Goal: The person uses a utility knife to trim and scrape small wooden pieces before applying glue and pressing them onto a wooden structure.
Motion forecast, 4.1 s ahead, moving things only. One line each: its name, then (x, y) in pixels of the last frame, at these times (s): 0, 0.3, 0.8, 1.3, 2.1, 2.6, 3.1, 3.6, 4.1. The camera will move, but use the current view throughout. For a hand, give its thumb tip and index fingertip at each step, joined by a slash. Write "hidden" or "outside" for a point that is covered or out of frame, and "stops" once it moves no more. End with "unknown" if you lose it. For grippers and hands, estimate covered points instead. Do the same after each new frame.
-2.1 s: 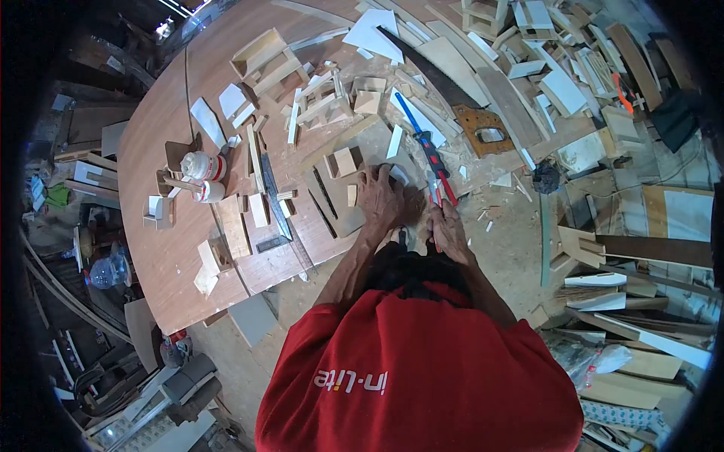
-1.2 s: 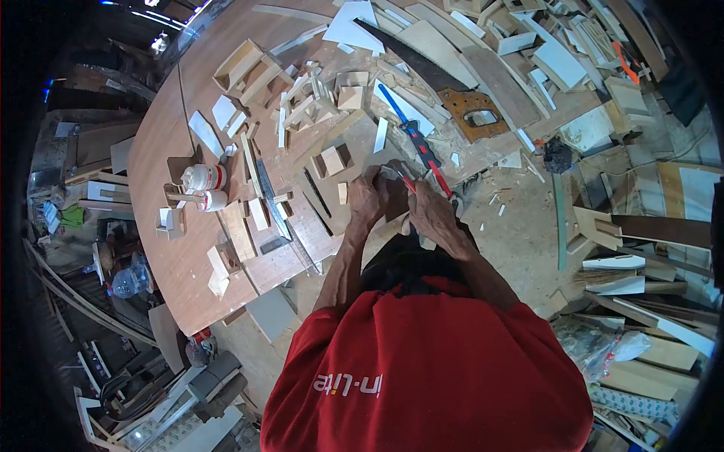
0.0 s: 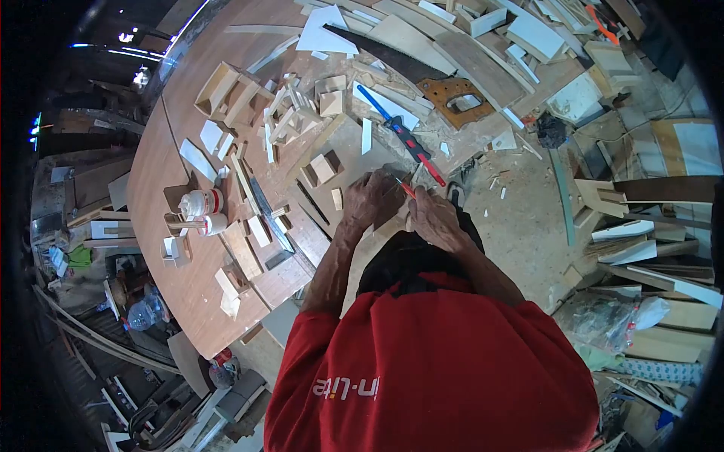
right hand: (416, 211)/(420, 202) (414, 212)/(415, 195) (407, 204)/(414, 192) (413, 207)/(420, 198) (405, 197)/(411, 189) (405, 198)/(411, 185) (402, 194)/(408, 191) (401, 193)/(405, 189) (401, 196)/(409, 197)

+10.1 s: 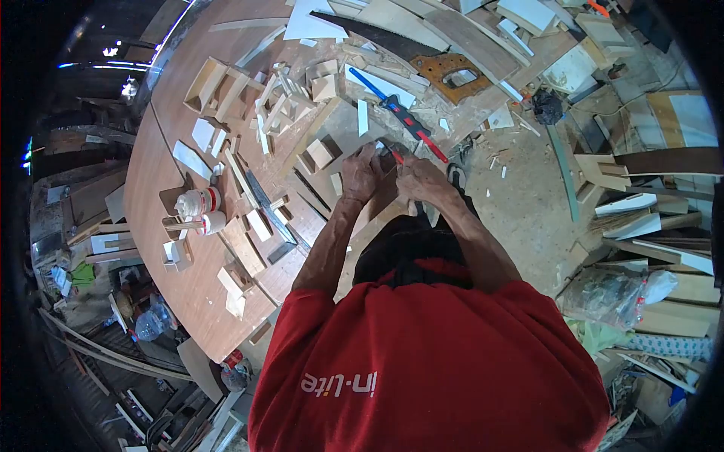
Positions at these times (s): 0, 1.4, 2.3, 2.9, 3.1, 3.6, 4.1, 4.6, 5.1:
red utility knife: (397, 157) (408, 169) (401, 166) (418, 167) (414, 168) (404, 168) (403, 168) (415, 157) (417, 151)
right hand: (400, 180)/(405, 172) (409, 180)/(414, 177) (402, 178)/(408, 166) (416, 174)/(414, 159) (411, 175)/(411, 159) (408, 184)/(410, 173) (409, 180)/(411, 167) (418, 165)/(426, 159) (419, 168)/(422, 161)

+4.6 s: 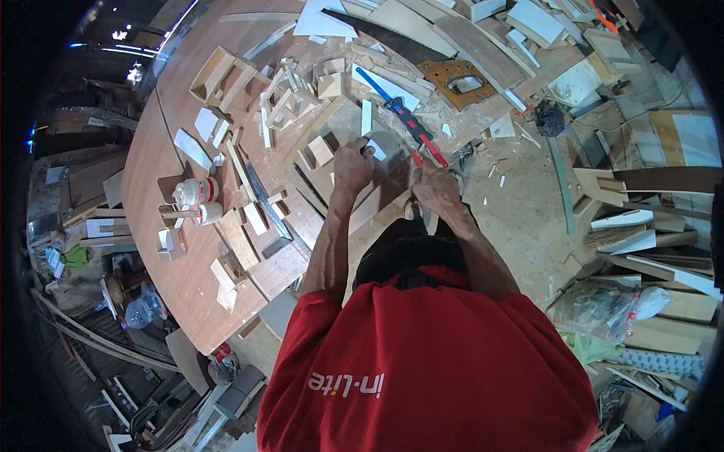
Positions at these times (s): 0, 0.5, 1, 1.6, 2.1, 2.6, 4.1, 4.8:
red utility knife: (416, 159) (418, 154) (409, 148) (408, 147) (407, 139) (407, 145) (407, 152) (427, 137)
small white-faced wooden piece: (377, 150) (380, 145) (389, 143) (390, 143) (389, 141) (392, 146) (390, 146) (384, 136)
left hand: (370, 150)/(369, 139) (378, 159)/(376, 137) (389, 161)/(382, 138) (385, 153)/(382, 135) (386, 151)/(380, 134) (388, 150)/(385, 141) (384, 143)/(385, 149) (375, 128)/(385, 131)
right hand: (419, 168)/(427, 163) (420, 171)/(423, 164) (414, 162)/(423, 153) (411, 161)/(420, 153) (403, 155)/(414, 142) (403, 157)/(407, 140) (405, 162)/(415, 156) (420, 141)/(422, 143)

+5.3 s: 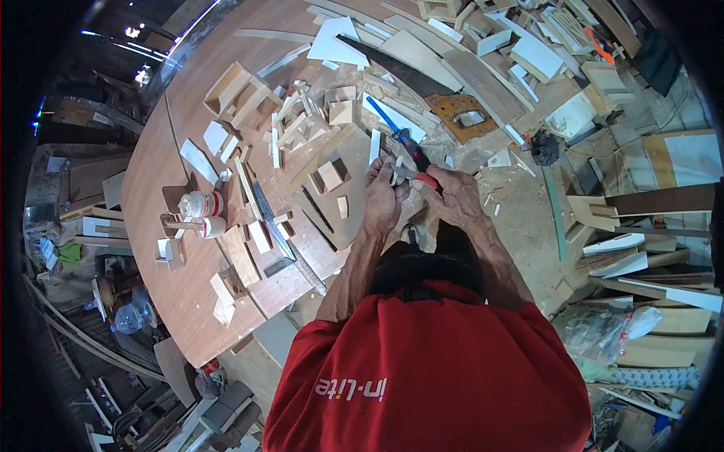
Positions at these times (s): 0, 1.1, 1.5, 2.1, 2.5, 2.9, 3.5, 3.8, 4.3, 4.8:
red utility knife: (427, 180) (429, 175) (441, 175) (425, 168) (427, 176) (418, 179) (406, 174) stops
left hand: (389, 161)/(396, 161) (389, 170)/(396, 163) (393, 174)/(402, 174) (389, 171)/(389, 162) (384, 178)/(383, 167) (387, 172)/(384, 160) (400, 193)/(393, 174) (395, 192)/(390, 174) stops
right hand: (417, 184)/(429, 178) (416, 186)/(434, 177) (430, 177)/(448, 171) (431, 172)/(428, 187) (423, 181)/(425, 179) (416, 192)/(419, 179) (411, 193)/(413, 179) (411, 195)/(415, 188) stops

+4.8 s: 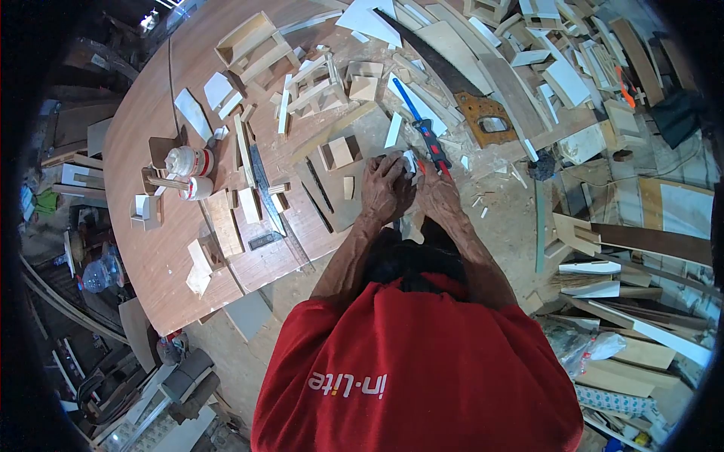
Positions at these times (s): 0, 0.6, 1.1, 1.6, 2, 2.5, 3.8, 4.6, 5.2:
red utility knife: (421, 166) (420, 165) (427, 180) (427, 167) stops
right hand: (424, 188)/(429, 183) (421, 181)/(429, 160) (426, 189)/(428, 177) (435, 183)/(438, 179) (429, 184)/(432, 183) (432, 189)/(436, 182) (428, 181)/(435, 170) stops

